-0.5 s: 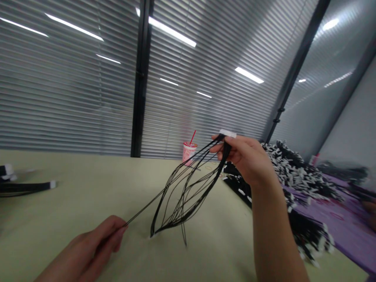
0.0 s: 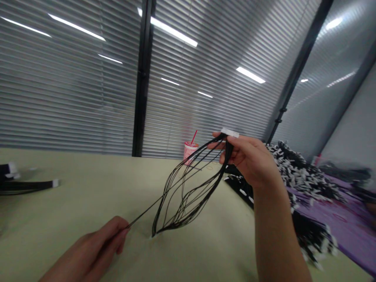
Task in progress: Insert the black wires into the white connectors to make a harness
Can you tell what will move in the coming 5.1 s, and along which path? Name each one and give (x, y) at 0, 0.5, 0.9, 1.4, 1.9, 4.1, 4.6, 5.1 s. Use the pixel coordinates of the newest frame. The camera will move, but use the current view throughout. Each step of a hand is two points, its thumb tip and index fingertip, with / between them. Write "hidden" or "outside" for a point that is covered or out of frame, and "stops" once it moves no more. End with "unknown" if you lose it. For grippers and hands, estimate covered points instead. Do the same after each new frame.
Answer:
black wire harness with white connectors: (191, 190) (192, 191) (198, 190) (205, 182) (210, 174) (158, 249) (157, 255) (167, 259)
right hand: (228, 137)/(213, 137) (228, 140)/(214, 141) (230, 137)/(217, 135) (236, 136)/(227, 143) (240, 140)/(230, 148) (231, 222)/(226, 213) (229, 227)/(227, 218) (225, 232)/(225, 234)

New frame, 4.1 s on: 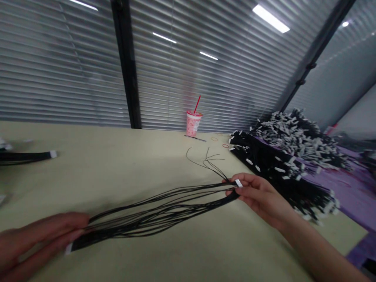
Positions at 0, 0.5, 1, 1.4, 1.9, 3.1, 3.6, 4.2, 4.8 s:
black wire harness with white connectors: (162, 213) (162, 217) (172, 220) (150, 232) (167, 224) (172, 218) (174, 218) stops
right hand: (238, 189)/(232, 181) (235, 194)/(232, 185) (229, 197)/(229, 198) (159, 215)/(154, 208) (76, 261)/(80, 252) (96, 242)/(95, 246) (95, 245)/(96, 251) (92, 249)/(97, 253) (91, 250)/(97, 256)

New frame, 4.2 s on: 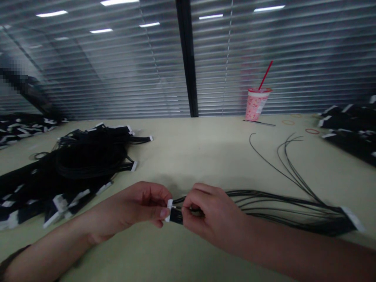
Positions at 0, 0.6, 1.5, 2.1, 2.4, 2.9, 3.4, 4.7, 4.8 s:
black wire harness with white connectors: (257, 207) (257, 207) (255, 207) (255, 205) (256, 204) (257, 203) (259, 204) (254, 198) (254, 198)
left hand: (171, 214)/(172, 214) (172, 214)/(171, 215) (174, 215)/(173, 215) (174, 211)/(175, 209) (176, 211)/(178, 209) (177, 209)/(179, 206) (176, 203)/(177, 197) stops
right hand: (187, 210)/(190, 215) (187, 210)/(190, 216) (183, 210)/(188, 215) (186, 207)/(186, 210) (184, 206)/(186, 213) (186, 208)/(185, 212) (188, 201)/(189, 213) (190, 200)/(186, 193) (192, 200)/(185, 190)

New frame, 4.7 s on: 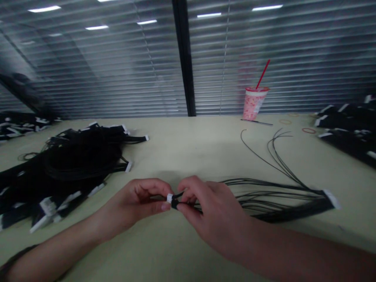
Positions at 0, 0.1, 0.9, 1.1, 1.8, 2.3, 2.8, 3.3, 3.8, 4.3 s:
black wire harness with white connectors: (250, 199) (250, 199) (249, 200) (249, 200) (250, 199) (251, 198) (250, 197) (248, 197) (200, 197) (219, 206)
left hand: (171, 206)/(173, 201) (171, 206)/(173, 201) (169, 208)/(175, 202) (169, 207)/(174, 204) (170, 209)/(174, 205) (175, 211)/(178, 207) (174, 204)/(176, 201) (170, 199)/(174, 194) (163, 191)/(159, 198) (190, 204)/(192, 205)
right hand: (184, 202)/(181, 195) (187, 202)/(180, 192) (183, 206)/(182, 195) (183, 208)/(181, 201) (184, 206)/(180, 201) (187, 208)/(184, 212) (185, 204)/(183, 202) (186, 200)/(185, 199) (200, 191)/(203, 187) (286, 182)/(283, 182)

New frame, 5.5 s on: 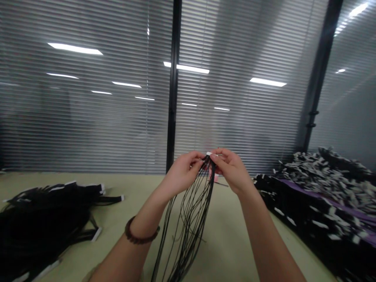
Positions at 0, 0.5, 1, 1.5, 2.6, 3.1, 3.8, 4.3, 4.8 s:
black wire harness with white connectors: (191, 215) (192, 211) (193, 216) (193, 225) (196, 221) (197, 227) (193, 228) stops
left hand: (205, 162)/(208, 160) (207, 165)/(204, 157) (205, 167)/(200, 159) (205, 170)/(199, 163) (201, 172)/(204, 171) (209, 179)/(204, 179) (205, 177)/(199, 181) (205, 174)/(199, 179) (204, 174)/(197, 179)
right hand: (211, 155)/(210, 155) (207, 164)/(207, 156) (202, 167)/(201, 161) (207, 170)/(203, 160) (207, 177)/(207, 164) (209, 174)/(213, 163) (205, 173)/(202, 164) (204, 174)/(204, 168) (201, 172)/(202, 172)

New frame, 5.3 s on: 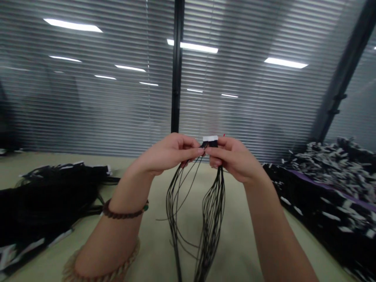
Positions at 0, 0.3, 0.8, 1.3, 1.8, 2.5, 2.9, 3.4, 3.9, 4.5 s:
black wire harness with white connectors: (197, 210) (206, 207) (199, 198) (202, 201) (199, 200) (218, 182) (237, 167) (243, 158) (241, 151) (236, 156)
left hand: (205, 152)/(202, 160) (206, 151)/(204, 156) (205, 143)/(207, 142) (214, 149)/(215, 155) (215, 154)/(211, 162) (225, 166)/(222, 173) (227, 174)/(226, 183) (223, 180)/(221, 187) (211, 170)/(213, 172) (206, 176)/(208, 182)
right hand: (206, 150)/(205, 149) (207, 148)/(207, 148) (210, 143)/(209, 143) (214, 137)/(214, 142) (216, 142)/(216, 145) (240, 127)/(239, 133) (264, 123)/(262, 127) (280, 119)/(276, 123) (279, 120)/(275, 120) (274, 128)/(273, 132)

